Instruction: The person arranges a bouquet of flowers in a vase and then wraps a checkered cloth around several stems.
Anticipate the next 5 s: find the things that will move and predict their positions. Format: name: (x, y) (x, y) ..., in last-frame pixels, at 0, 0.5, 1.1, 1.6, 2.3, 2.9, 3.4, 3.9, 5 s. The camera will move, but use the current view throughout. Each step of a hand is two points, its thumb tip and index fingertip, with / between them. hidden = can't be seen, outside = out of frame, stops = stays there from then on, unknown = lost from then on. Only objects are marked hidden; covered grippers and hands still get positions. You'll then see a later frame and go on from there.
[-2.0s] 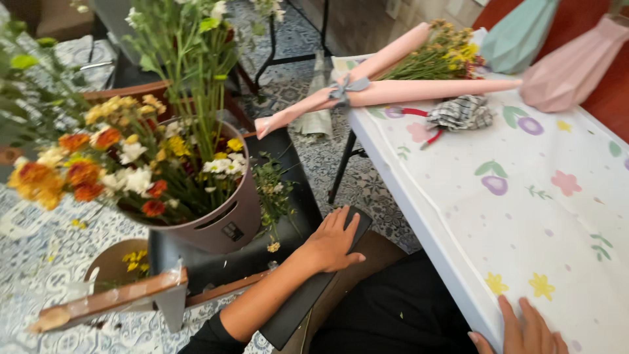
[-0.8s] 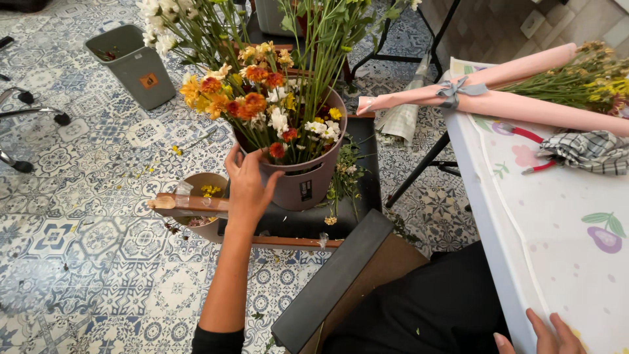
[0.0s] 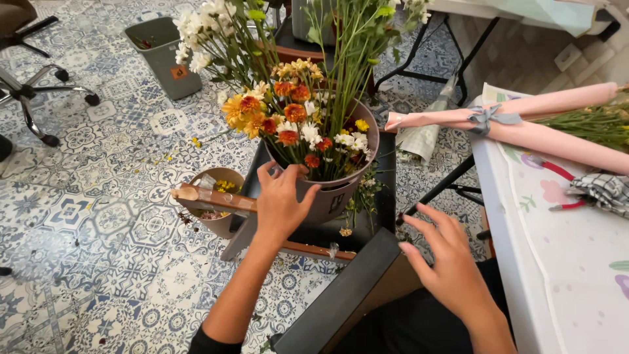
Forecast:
cream chrysanthemum sprig: hidden hidden hidden hidden hidden hidden (353, 91) (353, 91) (319, 94)
rust-orange chrysanthemum stem: (295, 118) (295, 118) (295, 118) (312, 105) (292, 107) (337, 124) (349, 117) (295, 59) (433, 67)
tall white chrysanthemum stem: (311, 135) (311, 135) (311, 135) (311, 135) (311, 135) (348, 141) (364, 136) (320, 79) (424, 73)
left hand: (315, 184)/(299, 172) (309, 174)/(304, 175) (294, 163)/(286, 157) (302, 156)/(301, 150) (284, 156)/(269, 139) (311, 169)/(303, 150) (336, 180)/(326, 160) (311, 131)/(302, 146) (330, 167)/(327, 140)
right hand: (408, 244)/(408, 218) (315, 168)/(325, 154) (333, 169)/(333, 150) (341, 161)/(345, 157) (344, 168)/(337, 161) (347, 167)/(349, 155) (360, 147)/(366, 132) (369, 146)/(370, 135) (344, 142)/(341, 143)

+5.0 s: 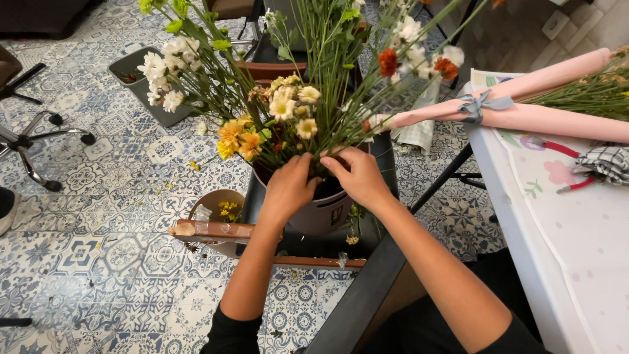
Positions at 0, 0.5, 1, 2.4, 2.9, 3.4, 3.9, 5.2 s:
cream chrysanthemum sprig: (295, 113) (242, 82) (239, 67) (582, 11) outside outside outside outside
short white daisy sprig: hidden hidden (367, 75) (259, 159) (289, 166) (321, 142) (325, 167) (335, 160)
rust-orange chrysanthemum stem: (403, 74) (281, 58) (156, 55) (169, 84) (210, 151) (205, 106) (246, 131) (232, 111)
tall white chrysanthemum stem: (393, 84) (336, 77) (284, 62) (145, 106) (239, 175) (247, 92) (246, 102) (324, 96)
left hand: (319, 183)/(312, 156) (294, 139)/(290, 122) (301, 145)/(296, 131) (292, 213)/(287, 210) (289, 221)/(285, 212) (295, 210)/(298, 202) (304, 222)/(303, 192) (326, 234)/(314, 201)
right hand: (329, 157)/(326, 157) (337, 166)/(335, 153) (321, 158)/(324, 160) (601, 41)/(603, 23) outside (560, 235)/(596, 217) (312, 223)/(318, 209) (323, 263)/(322, 267)

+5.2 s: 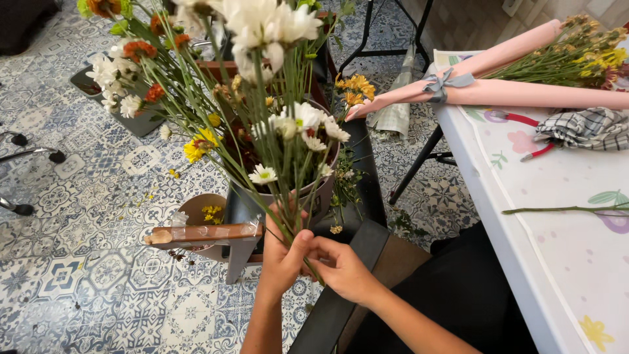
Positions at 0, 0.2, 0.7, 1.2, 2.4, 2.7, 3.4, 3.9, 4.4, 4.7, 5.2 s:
short white daisy sprig: (295, 152) (297, 148) (370, 149) hidden (604, 190) (604, 190) (604, 190) hidden hidden hidden hidden
rust-orange chrysanthemum stem: (192, 113) (204, 119) (222, 112) (220, 118) (428, 133) (598, 209) hidden hidden hidden hidden hidden
tall white chrysanthemum stem: (270, 88) (292, 90) (301, 99) (298, 103) (277, 115) (251, 106) (447, 204) (598, 208) (597, 199) stops
green chrysanthemum sprig: (293, 129) (293, 129) (293, 129) (293, 129) (293, 129) (293, 129) (293, 129) (293, 129) (300, 131) (271, 113) (324, 278)
left hand: (303, 228)/(289, 196) (307, 231)/(290, 193) (305, 248)/(289, 194) (293, 244)/(280, 199) (255, 219)/(252, 194) (250, 216)/(256, 197) (339, 245)/(353, 233) (290, 186)/(289, 168) (304, 157)/(295, 166) (278, 141)/(279, 140) (308, 220)/(310, 213)
right hand: (304, 256)/(302, 261) (309, 254)/(312, 263) (335, 229)/(329, 231) (594, 202)/(599, 206) (439, 239)/(418, 245) (544, 218)/(523, 225) (350, 256)/(345, 227) (598, 209)/(577, 205) (570, 232)/(620, 218) (506, 224)/(542, 207) (351, 230)/(368, 189)

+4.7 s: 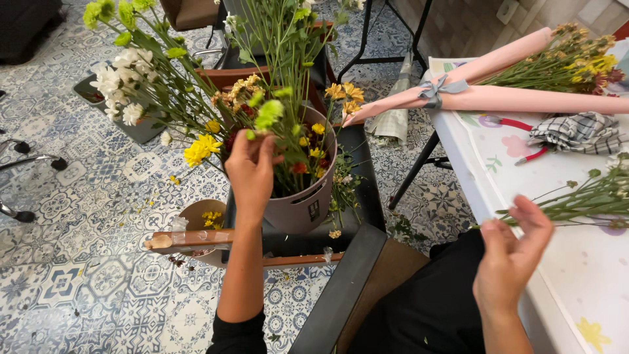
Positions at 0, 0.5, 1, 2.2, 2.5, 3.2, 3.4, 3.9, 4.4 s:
green chrysanthemum sprig: (268, 118) (317, 272) (535, 142) (627, 221) outside stops
golden-orange chrysanthemum stem: (344, 98) (344, 98) (344, 98) (502, 252) (512, 134) (584, 208) (617, 208) outside outside
pale yellow chrysanthemum stem: (244, 90) (244, 90) (244, 90) (244, 90) (244, 90) (271, 105) (281, 103) (245, 73) (252, 47)
left hand: (276, 145)/(277, 145) (302, 219)/(304, 212) (304, 131)/(313, 107) (405, 235)/(418, 219) (351, 186)/(354, 161) (288, 153)/(278, 159) (293, 158)/(284, 164) (278, 138)/(266, 130) (290, 123)/(290, 119)
right hand: (498, 225)/(531, 208) (347, 231)/(363, 192) (437, 221)/(427, 222) (367, 222)/(364, 190) (401, 226)/(392, 223) (573, 203)/(561, 205) (583, 212)/(586, 219) (589, 225)/(614, 220) (467, 208)/(465, 196)

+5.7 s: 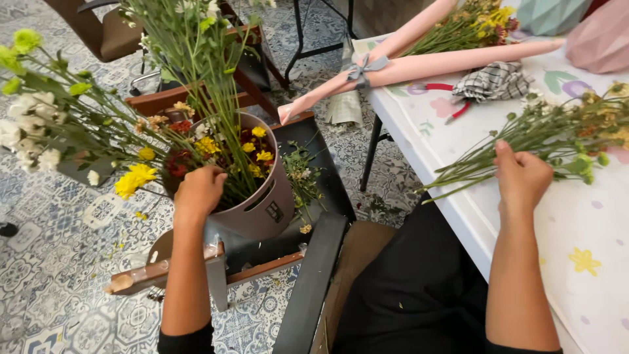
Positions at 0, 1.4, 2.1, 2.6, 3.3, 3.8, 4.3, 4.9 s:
wilted peach flower stems: (165, 126) (182, 85) (153, 67) (326, 47) (584, 64) (564, 133) hidden hidden
red chrysanthemum stem: (181, 128) (196, 86) (201, 116) hidden hidden (177, 211) (191, 202) (112, 142)
left hand: (220, 172)/(220, 173) (203, 136)/(194, 129) (166, 124)/(158, 116) (235, 107)/(226, 97) (209, 173)/(197, 145) (133, 221)/(147, 186) (212, 228)/(204, 228) (166, 142)/(165, 146)
right hand: (499, 144)/(496, 162) (514, 146)/(509, 168) (283, 186)/(274, 172) (225, 178)/(216, 181) (541, 94)/(524, 106) (509, 138)/(512, 154) (401, 148)/(410, 168) (315, 182)/(310, 172)

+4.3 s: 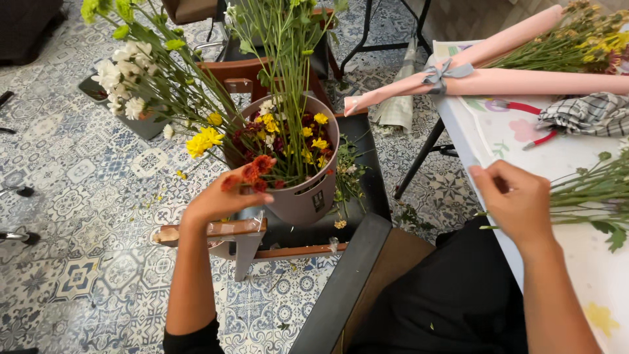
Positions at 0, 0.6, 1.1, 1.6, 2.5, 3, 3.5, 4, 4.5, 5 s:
red chrysanthemum stem: (254, 174) (215, 103) (273, 193) (262, 134) (136, 248) (164, 252) (196, 257) (215, 170) outside outside
left hand: (269, 203)/(261, 202) (262, 112)/(258, 116) (315, 183)/(308, 176) (265, 141)/(271, 137) (42, 264)/(62, 293) unknown
right hand: (482, 165)/(488, 188) (385, 181)/(381, 170) (299, 144)/(301, 135) (305, 156)/(306, 149) (307, 142)/(308, 142) (289, 152)/(286, 146) (321, 154)/(314, 159) (334, 249)/(328, 265) (609, 205)/(588, 199) outside/(591, 217)

